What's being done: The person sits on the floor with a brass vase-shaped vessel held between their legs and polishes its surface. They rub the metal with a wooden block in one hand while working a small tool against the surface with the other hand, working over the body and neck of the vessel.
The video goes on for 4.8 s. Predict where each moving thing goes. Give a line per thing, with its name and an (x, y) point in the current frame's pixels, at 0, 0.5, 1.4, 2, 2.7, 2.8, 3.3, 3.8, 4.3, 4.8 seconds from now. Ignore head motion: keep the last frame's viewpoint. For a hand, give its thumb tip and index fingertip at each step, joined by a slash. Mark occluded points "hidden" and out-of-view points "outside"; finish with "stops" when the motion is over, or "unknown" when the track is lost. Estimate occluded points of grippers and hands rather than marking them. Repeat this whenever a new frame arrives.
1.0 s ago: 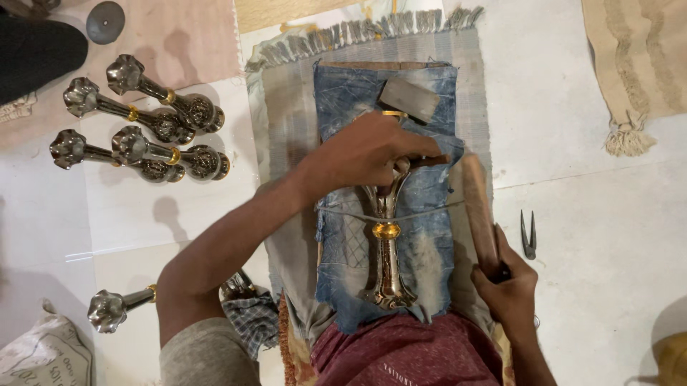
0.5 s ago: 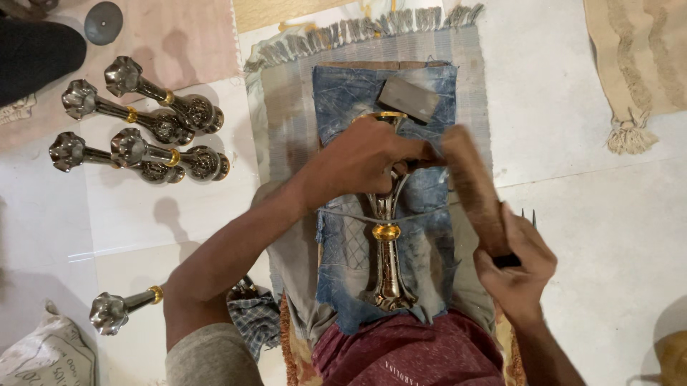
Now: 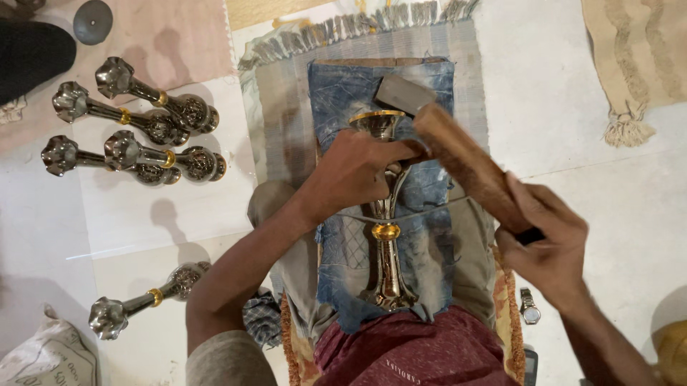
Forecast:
long wooden block: (485, 180) (475, 170) (459, 183) (413, 197) (448, 197) (402, 197) (485, 179) (528, 254) (476, 245) (481, 221)
small metal chisel: (410, 160) (385, 162) hidden hidden hidden hidden (407, 185) (417, 202) (397, 183) (403, 186)
left hand: (390, 168)/(427, 148) (380, 178)/(394, 147) (358, 183)/(366, 171) (358, 191)/(361, 177) (365, 191)/(369, 183) (365, 189)/(371, 183) (391, 187)/(416, 180) (406, 190)/(430, 198) (394, 186)/(410, 175) (386, 183)/(408, 182)
right hand: (503, 232)/(506, 176) (518, 216)/(497, 157) (511, 213)/(451, 166) (447, 214)/(389, 189) (460, 217)/(386, 184) (444, 209)/(380, 176) (503, 234)/(516, 184) (485, 262)/(499, 255) (457, 273)/(481, 243) (487, 260)/(507, 229)

